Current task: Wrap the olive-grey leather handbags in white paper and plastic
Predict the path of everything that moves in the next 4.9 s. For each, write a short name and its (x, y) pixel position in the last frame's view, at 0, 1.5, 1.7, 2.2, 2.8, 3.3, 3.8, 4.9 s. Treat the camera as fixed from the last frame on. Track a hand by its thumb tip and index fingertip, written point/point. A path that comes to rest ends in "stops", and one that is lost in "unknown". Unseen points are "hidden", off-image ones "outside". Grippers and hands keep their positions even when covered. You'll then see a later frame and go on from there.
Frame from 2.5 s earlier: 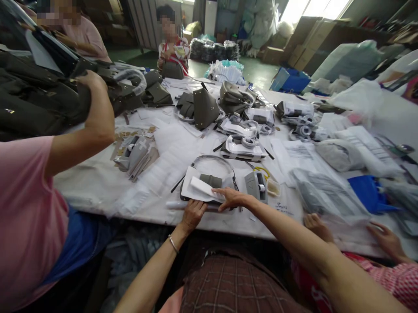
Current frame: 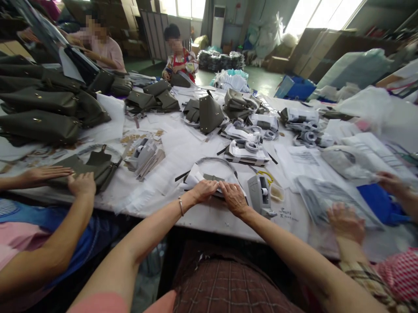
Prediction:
olive-grey handbag with white wrapping sheet: (214, 183) (210, 185) (207, 183) (201, 160) (200, 149) (212, 155) (209, 156) (207, 160)
folded white paper pad: (213, 186) (207, 187) (206, 187) (193, 156) hidden hidden hidden (207, 151)
translucent white wrapping strip: hidden hidden hidden hidden (212, 201) (234, 203) (236, 183) (229, 172)
left hand: (211, 191)/(218, 186) (207, 194)/(212, 191) (208, 194)/(211, 192) (193, 164)/(192, 157) (191, 155)/(189, 148) (202, 161)/(201, 154) (199, 163)/(197, 156) (198, 167)/(197, 160)
right hand: (222, 199)/(218, 183) (237, 174)/(239, 180) (213, 157)/(218, 163) (232, 141)/(233, 145) (215, 200)/(210, 202) (228, 200)/(229, 203) (232, 191)/(232, 182) (230, 182)/(227, 180)

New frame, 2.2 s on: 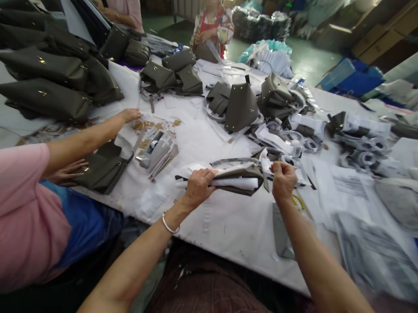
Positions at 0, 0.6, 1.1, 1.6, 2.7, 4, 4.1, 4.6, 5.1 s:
olive-grey handbag with white wrapping sheet: (229, 181) (231, 167) (244, 177) (239, 176) (236, 180) (233, 199) stops
folded white paper pad: (219, 172) hidden hidden hidden (237, 168) (231, 208) stops
translucent white wrapping strip: hidden (230, 223) (260, 239) (260, 205) (256, 191) (242, 256) (239, 263) (239, 263) (247, 183)
left hand: (218, 183)/(218, 174) (217, 173)/(217, 164) (229, 182)/(231, 173) (225, 183)/(224, 174) (223, 187)/(224, 179) (231, 218)/(238, 216) (230, 219)/(238, 215) (242, 227)/(239, 216) (235, 216)/(239, 214)
right hand: (276, 163)/(274, 166) (232, 220)/(226, 220) (252, 231)/(250, 232) (252, 210)/(254, 199) (253, 202)/(248, 196) (250, 244)/(248, 249) (256, 238)/(253, 242) (250, 201)/(245, 200) (239, 183)/(244, 182)

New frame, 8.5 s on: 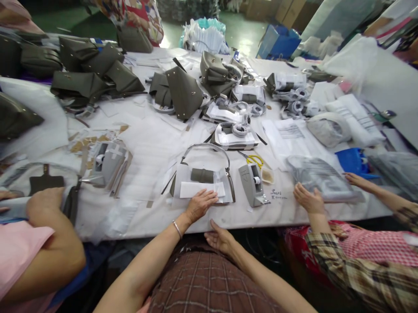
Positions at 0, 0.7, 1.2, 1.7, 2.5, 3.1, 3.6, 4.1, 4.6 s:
right hand: (210, 222)/(211, 230) (225, 222)/(227, 231) (218, 198)/(218, 206) (216, 202)/(218, 186) (217, 188)/(218, 190) (234, 180)/(234, 182) (263, 193)/(262, 194) (268, 206)/(272, 211) (244, 213)/(241, 215)

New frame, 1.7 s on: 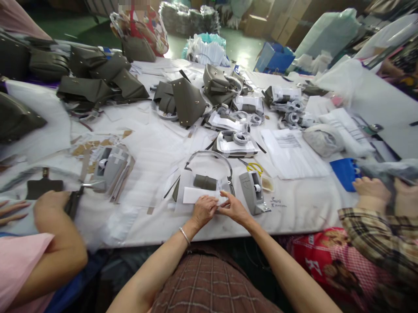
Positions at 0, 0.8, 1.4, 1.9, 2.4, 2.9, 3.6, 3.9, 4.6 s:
right hand: (219, 209)/(220, 193) (219, 195)/(219, 197) (236, 188)/(236, 190) (264, 201)/(263, 202) (269, 214)/(273, 219) (246, 221)/(243, 223) unknown

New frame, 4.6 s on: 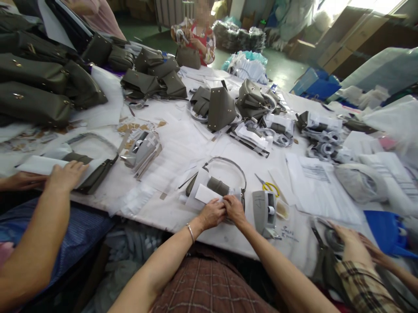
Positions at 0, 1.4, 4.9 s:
olive-grey handbag with white wrapping sheet: (215, 192) (215, 191) (199, 176)
left hand: (225, 217)/(227, 213) (209, 176)/(210, 174) (73, 208)/(88, 200)
right hand: (227, 199)/(222, 198) (199, 207)/(202, 191) unknown

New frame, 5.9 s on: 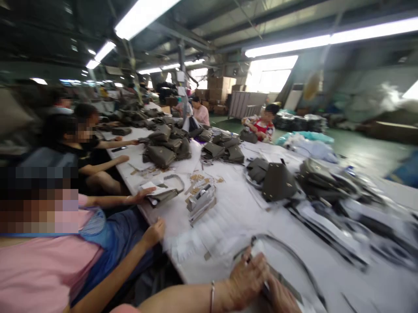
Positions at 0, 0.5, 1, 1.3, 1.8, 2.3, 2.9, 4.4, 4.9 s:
olive-grey handbag with white wrapping sheet: (278, 285) (282, 290) (286, 293) (282, 292) (279, 294) (274, 292) (277, 295) stops
folded white paper pad: hidden (285, 287) (290, 294) (284, 293) (274, 293) (270, 296) (276, 303) (282, 299) (279, 298)
translucent white wrapping strip: hidden hidden hidden hidden (252, 241) (237, 237) (219, 254) outside (270, 284)
left hand: (261, 282)/(268, 272) (263, 271)/(266, 272) (262, 271)/(269, 272) (259, 279)/(266, 280) (257, 286)/(263, 286) (258, 294)/(262, 294) (258, 307)/(265, 301) (254, 288)/(260, 288) (252, 286)/(262, 287)
right hand: (266, 289)/(261, 269) (272, 291)/(266, 272) (269, 293)/(266, 272) (267, 298)/(269, 272) (250, 246)/(254, 252) (238, 240)/(235, 237) (229, 267)/(227, 256) unknown

